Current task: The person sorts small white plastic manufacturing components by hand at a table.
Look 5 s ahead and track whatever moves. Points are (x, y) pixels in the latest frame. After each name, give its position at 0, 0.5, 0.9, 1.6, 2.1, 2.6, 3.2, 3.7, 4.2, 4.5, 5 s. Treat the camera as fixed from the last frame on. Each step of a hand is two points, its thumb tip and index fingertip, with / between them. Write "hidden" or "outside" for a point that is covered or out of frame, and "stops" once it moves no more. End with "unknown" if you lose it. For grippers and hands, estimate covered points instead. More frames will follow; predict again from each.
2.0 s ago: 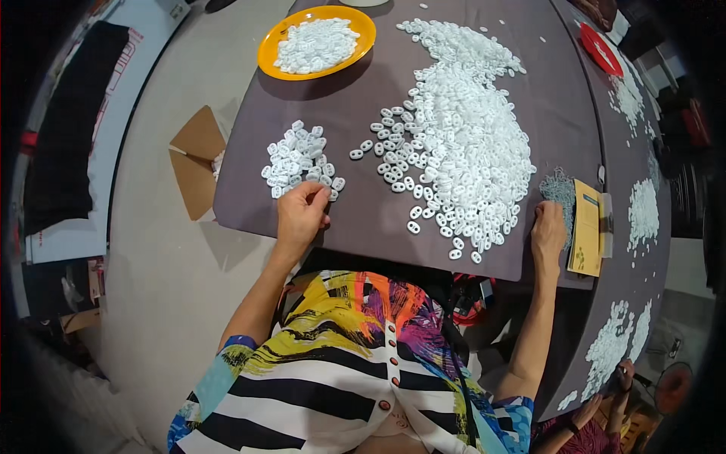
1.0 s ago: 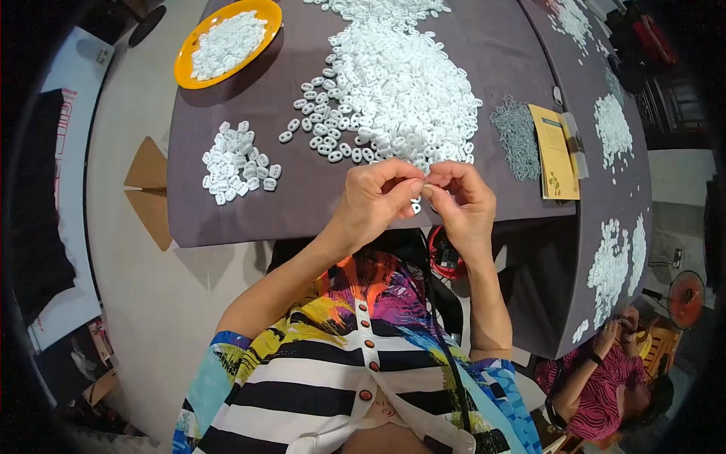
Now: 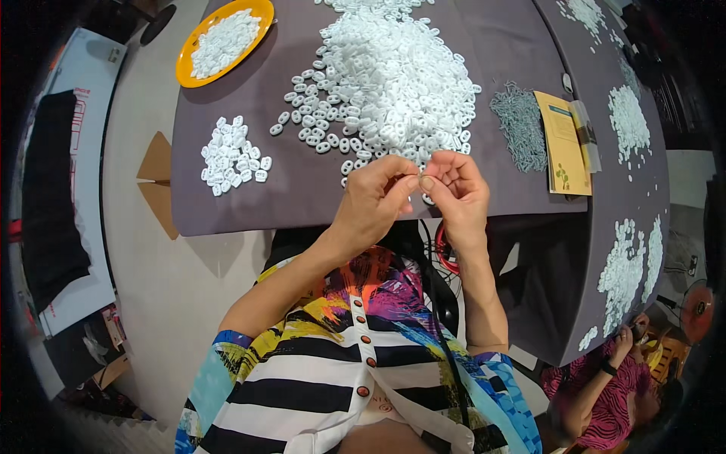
small metal wire clip: (421, 175) (424, 177) (421, 176) (422, 168) (394, 164) (395, 163) (395, 162) hidden hidden hidden hidden
left hand: (414, 177)/(416, 180) (418, 177)/(417, 182) (415, 178)/(415, 185) (415, 175)/(416, 175) (386, 166)/(389, 168) (383, 159)/(387, 166) (385, 156)/(393, 168) (315, 114)/(319, 114) (349, 86)/(352, 75) (319, 80)/(323, 75) (307, 79)/(314, 73)
right hand: (426, 178)/(434, 156) (430, 182)/(436, 160) (428, 181)/(435, 164) (426, 171)/(441, 155) (399, 172)/(406, 159) (431, 170)/(438, 160) (406, 168)/(401, 159) (461, 153)/(459, 153) (475, 160)/(475, 159) stops

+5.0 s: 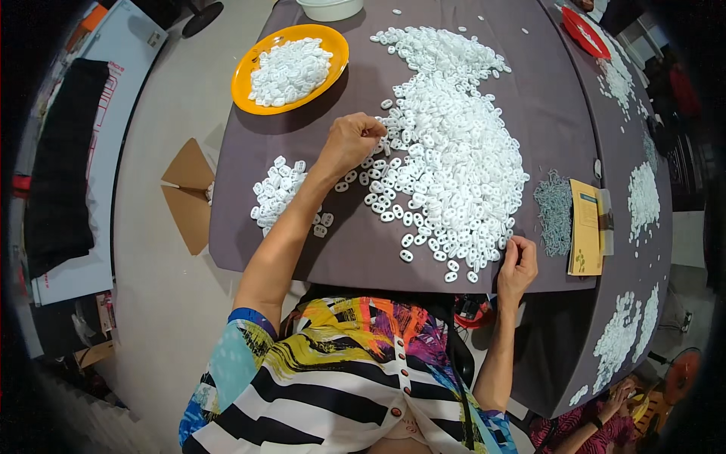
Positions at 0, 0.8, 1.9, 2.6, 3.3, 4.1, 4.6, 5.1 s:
small metal wire clip: hidden hidden (443, 234) (438, 244) (426, 244) (387, 235) (397, 245) (411, 253)
white oval plastic piece: hidden hidden (438, 234) (434, 245) (424, 244) (383, 239) (398, 250) (406, 255)
white oval plastic piece: (406, 255) (406, 255) (406, 255) hidden hidden (403, 254) (416, 248) (421, 249)
left hand: (375, 138)/(383, 132) (395, 145)/(395, 140) (438, 238)/(443, 233) (432, 244)/(439, 244) (423, 244)/(431, 243) (380, 238)/(382, 235) (395, 248)/(397, 246) (404, 255)/(406, 254)
right hand: (515, 242)/(515, 240) (514, 241)/(515, 240) (449, 239)/(446, 236) (450, 248)/(444, 242) (436, 247)/(431, 243) (411, 256)/(412, 250) (416, 253)/(418, 250) (426, 252)/(423, 244)

